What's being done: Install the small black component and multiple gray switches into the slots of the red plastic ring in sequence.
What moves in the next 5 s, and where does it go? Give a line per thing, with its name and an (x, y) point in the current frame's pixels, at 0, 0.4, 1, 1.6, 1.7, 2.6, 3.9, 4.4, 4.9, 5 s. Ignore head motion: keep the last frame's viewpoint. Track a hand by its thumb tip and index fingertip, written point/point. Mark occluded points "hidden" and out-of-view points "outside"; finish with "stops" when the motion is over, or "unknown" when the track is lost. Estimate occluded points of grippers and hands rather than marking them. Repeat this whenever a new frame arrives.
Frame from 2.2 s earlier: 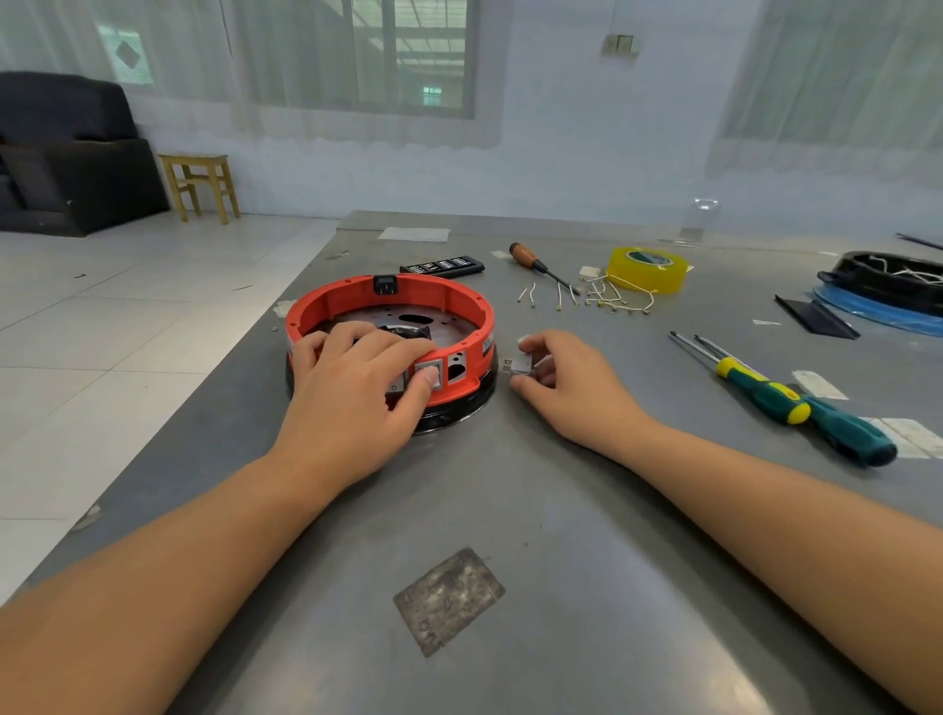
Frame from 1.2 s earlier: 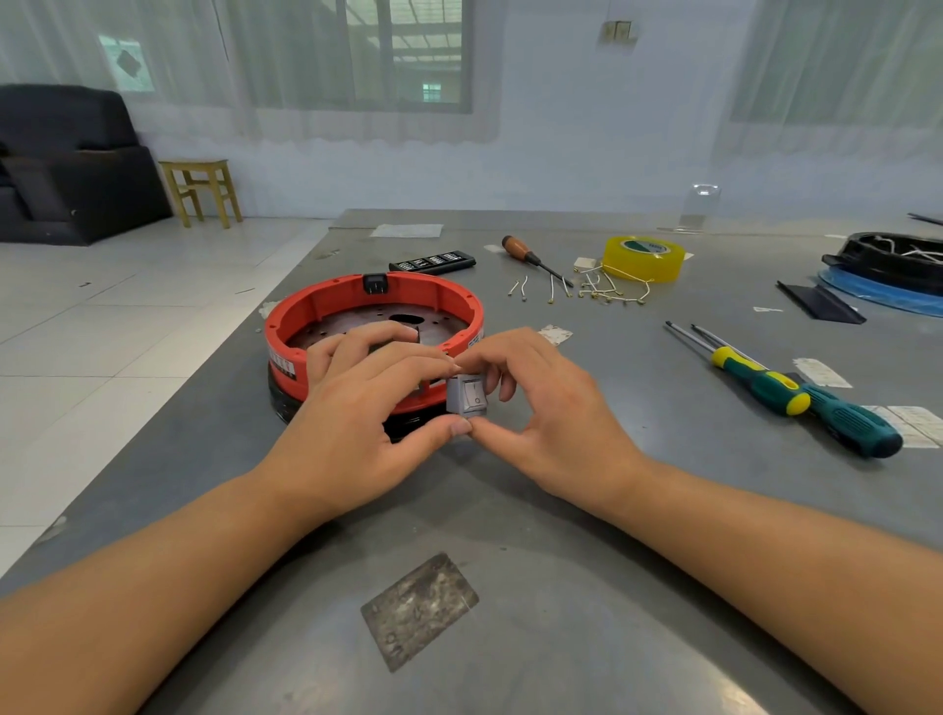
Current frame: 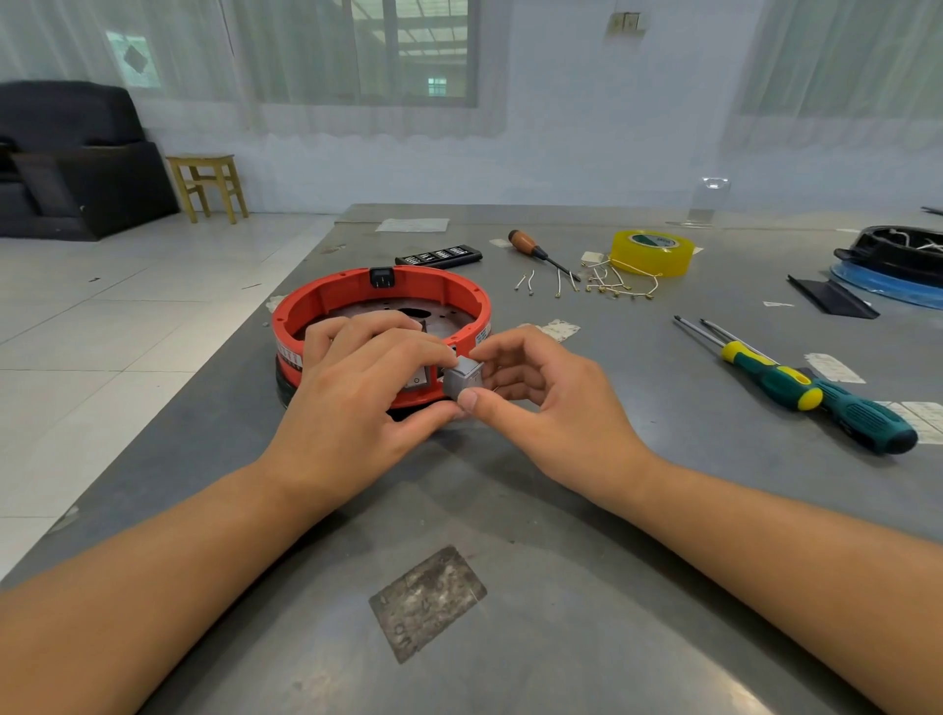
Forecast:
red plastic ring assembly: (383, 336) (382, 335) (382, 335) (383, 336) (389, 338) (416, 345) (405, 335) stops
gray switch: (461, 377) (468, 369) (455, 361) (447, 366) (446, 371) (440, 389) stops
left hand: (458, 402)/(446, 361) (441, 380)/(431, 342) (425, 377)/(425, 348) (432, 359)/(422, 355) (430, 364)/(422, 358) (428, 377)/(426, 370) (405, 379)/(415, 358) (400, 370)/(410, 361) (393, 378)/(400, 347) (393, 380)/(399, 340)
right hand: (463, 394)/(473, 355) (469, 385)/(479, 352) (453, 371)/(462, 347) (435, 378)/(458, 328) (434, 389)/(450, 340) (451, 382)/(452, 357) (445, 378)/(459, 361) (450, 369)/(457, 364) (425, 366)/(469, 372) (427, 367)/(472, 373)

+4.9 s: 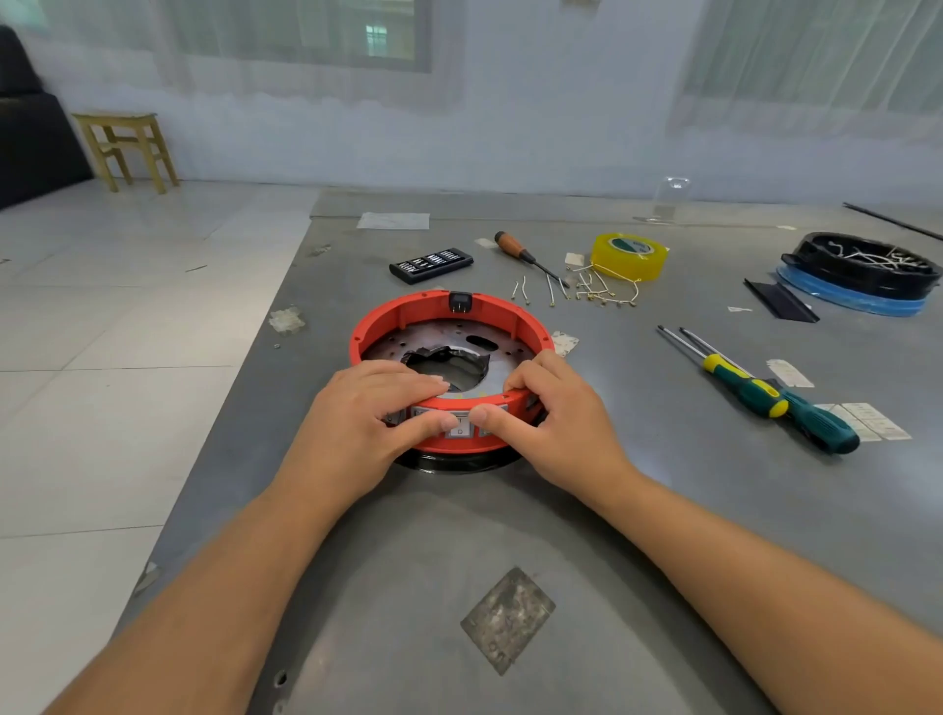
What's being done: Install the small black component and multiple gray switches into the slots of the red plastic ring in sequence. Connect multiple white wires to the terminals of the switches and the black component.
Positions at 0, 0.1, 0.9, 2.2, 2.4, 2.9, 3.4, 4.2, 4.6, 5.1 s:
red plastic ring assembly: (451, 372) (452, 371) (466, 375) (470, 381) (457, 373) (451, 366) (470, 320) (387, 282) (390, 283) (395, 283)
gray switch: (485, 422) (485, 421) (512, 417) (550, 341) (528, 317) (486, 299) (487, 232) (373, 193) (377, 201) (385, 199)
short white wire: (516, 289) (516, 289) (516, 289) (516, 289) (516, 289) (516, 289) (516, 289) (516, 289) (512, 293) (499, 331)
left hand: (447, 418)/(444, 383) (449, 420)/(443, 376) (469, 418)/(453, 405) (349, 341)/(366, 351) (347, 327)/(369, 352) (374, 353)/(388, 372) (418, 354)/(417, 362) (375, 339)/(358, 347) (375, 333)/(348, 345) (378, 333)/(349, 343)
right hand: (478, 407)/(509, 405) (479, 407)/(511, 405) (516, 405)/(519, 378) (504, 454)/(492, 409) (521, 436)/(501, 398) (555, 367)/(559, 317) (531, 360)/(548, 338) (518, 349)/(511, 339) (500, 312)/(511, 308) (504, 348)/(498, 353)

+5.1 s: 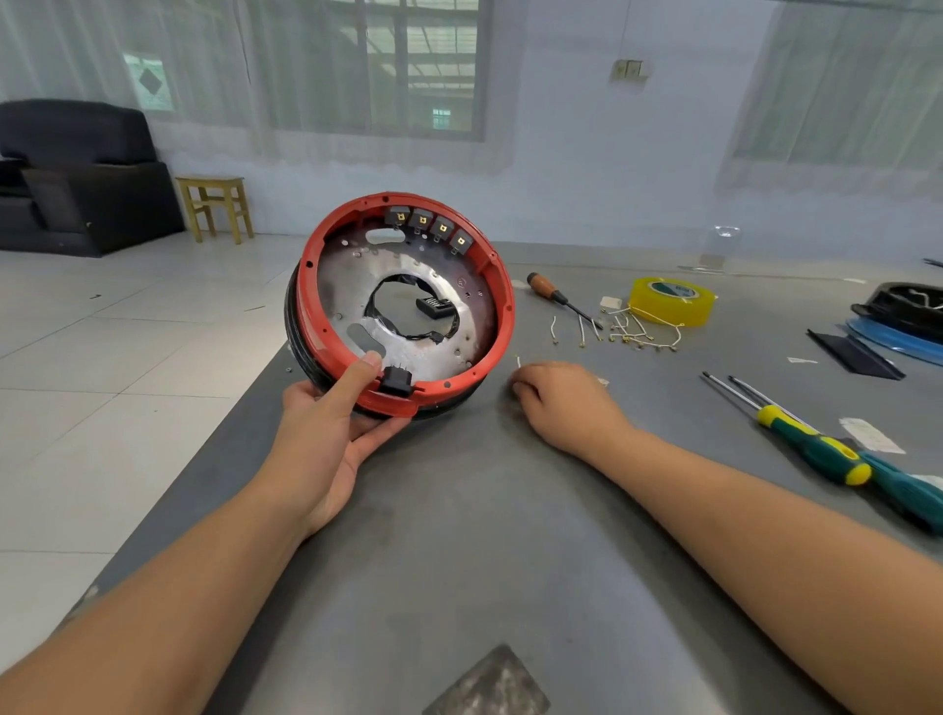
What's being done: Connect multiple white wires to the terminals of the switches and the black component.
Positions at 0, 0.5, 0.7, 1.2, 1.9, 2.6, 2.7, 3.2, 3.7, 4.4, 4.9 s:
red plastic ring assembly: (402, 304) (424, 314) (422, 311) (424, 308) (458, 310) (496, 304) stops
gray switch: (396, 217) (423, 229) (421, 224) (423, 222) (464, 217) (506, 209) (503, 209) (498, 209) stops
short white wire: (519, 366) (546, 463) (546, 463) (522, 466) (531, 385) (483, 350) (481, 352) (474, 353) stops
left hand: (377, 353)/(353, 365) (391, 353)/(367, 363) (390, 356)/(369, 367) (393, 356)/(370, 364) (429, 374)/(396, 370) (451, 402)/(435, 381) (451, 405)/(437, 383) stops
right hand: (522, 384)/(517, 390) (586, 461)/(563, 457) (594, 455)/(580, 459) (545, 460)/(556, 470) (543, 407)/(538, 412) (479, 373)/(484, 369) (477, 374)/(485, 364) (473, 381)/(480, 370) (466, 375)/(474, 371) (466, 384)/(478, 376) (464, 385)/(468, 368)

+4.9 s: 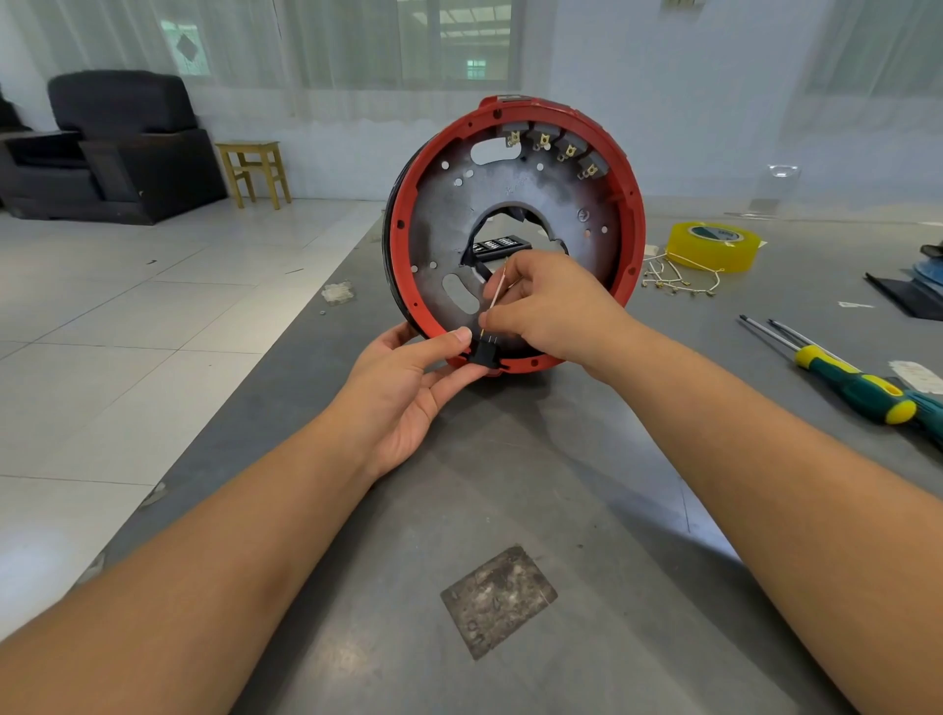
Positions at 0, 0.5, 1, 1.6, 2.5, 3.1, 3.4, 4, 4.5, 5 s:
red plastic ring assembly: (514, 236) (513, 236) (487, 235) (448, 225) (447, 229) stops
gray switch: (514, 134) (513, 135) (485, 132) (438, 127) (442, 128) stops
short white wire: (497, 292) (497, 294) (473, 299) (450, 274) (449, 278) stops
white wire with ring terminal: (584, 273) (584, 273) (584, 273) (584, 273) (563, 310) (556, 368) (554, 364) (528, 396) (522, 384) (532, 275)
left hand: (470, 342)/(458, 324) (469, 340)/(454, 322) (450, 331)/(437, 317) (430, 310)/(413, 302) stops
right hand: (485, 319)/(489, 302) (480, 317)/(486, 302) (582, 295)/(600, 300) (584, 307)/(584, 301) (581, 340)/(574, 337) (601, 377)/(585, 378) (575, 378)/(575, 386) (594, 387)/(583, 391) (579, 391)/(570, 391) (516, 329)/(525, 331)

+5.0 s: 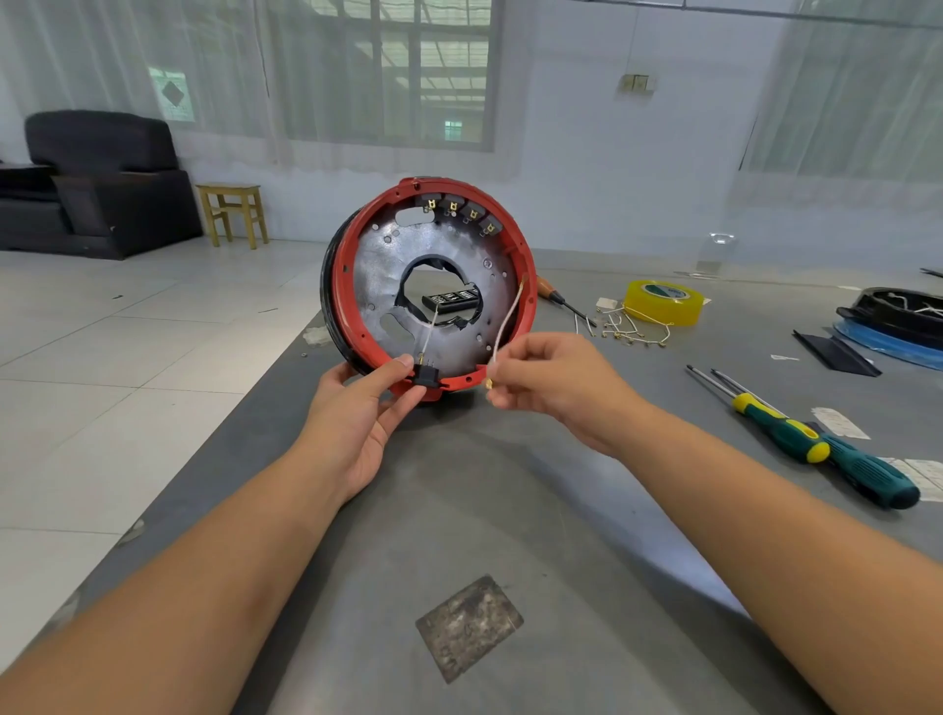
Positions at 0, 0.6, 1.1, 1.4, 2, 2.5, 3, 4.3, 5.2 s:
red plastic ring assembly: (430, 288) (434, 287) (437, 287) (438, 286) (438, 286) (436, 286) (433, 285) (445, 374) (447, 367)
gray switch: (430, 202) (435, 201) (438, 200) (441, 200) (443, 199) (439, 200) (433, 199) (437, 317) (432, 315)
short white wire: (430, 330) (431, 332) (433, 339) (433, 338) (437, 326) (436, 326) (431, 332) (439, 362) (440, 360)
white wire with ring terminal: (502, 327) (448, 302) (442, 303) (444, 301) (441, 301) (439, 301) (437, 302) (439, 343) (439, 342)
left hand: (411, 359)/(389, 351) (410, 360)/(386, 353) (413, 361)/(385, 351) (415, 362)/(385, 351) (413, 361)/(381, 351) (414, 362)/(390, 354) (412, 361)/(388, 353) (401, 362)/(383, 334) (588, 444)/(605, 421)
right hand: (488, 375)/(496, 377) (435, 339)/(441, 347) (435, 339)/(437, 352) (434, 340)/(437, 354) (434, 349)/(438, 359) (433, 351)/(443, 363) (450, 326)/(454, 337) (481, 392)/(502, 381) (622, 365)/(621, 359)

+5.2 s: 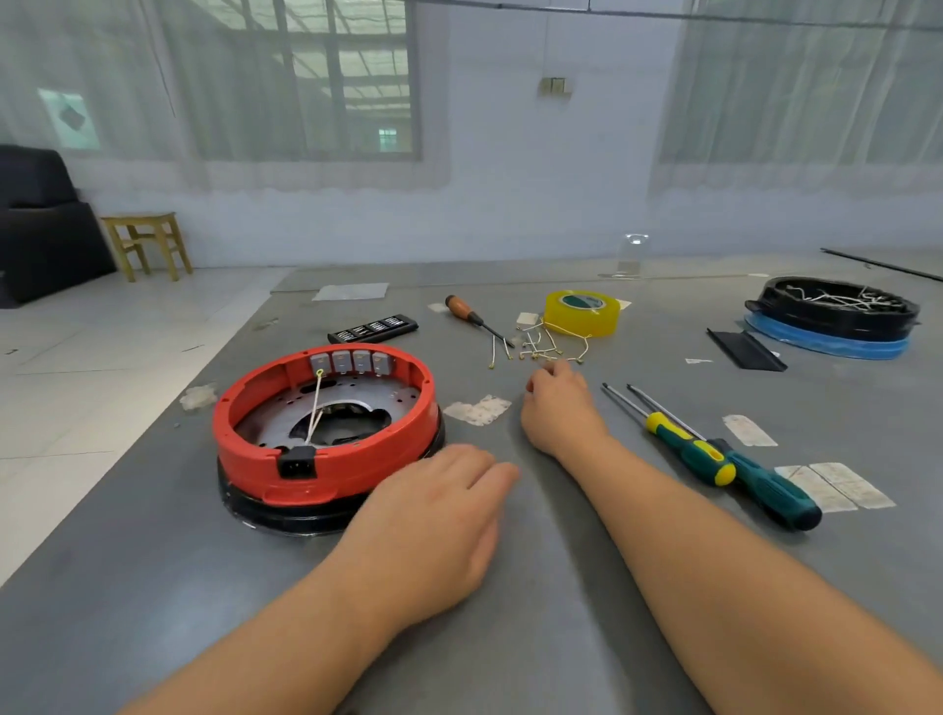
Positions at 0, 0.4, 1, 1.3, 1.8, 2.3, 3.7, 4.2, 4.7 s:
long white multi-terminal wire: (569, 355) (564, 345) (565, 345) (573, 338) (512, 433) (472, 497) (465, 483) (524, 484) (518, 573)
left hand: (482, 508)/(503, 475) (527, 475)/(532, 453) (529, 475)/(535, 453) (525, 466)/(519, 417) (457, 424)/(477, 441) (414, 459)/(439, 466) (393, 456)/(412, 458) (360, 424)/(421, 457) (392, 451)/(413, 437)
right hand: (535, 393)/(535, 384) (564, 372)/(562, 363) (572, 369)/(567, 354) (550, 360)/(558, 361) (474, 461)/(482, 451) (508, 420)/(491, 433) (504, 438)/(492, 439) (513, 427)/(495, 426) (488, 452)/(474, 453)

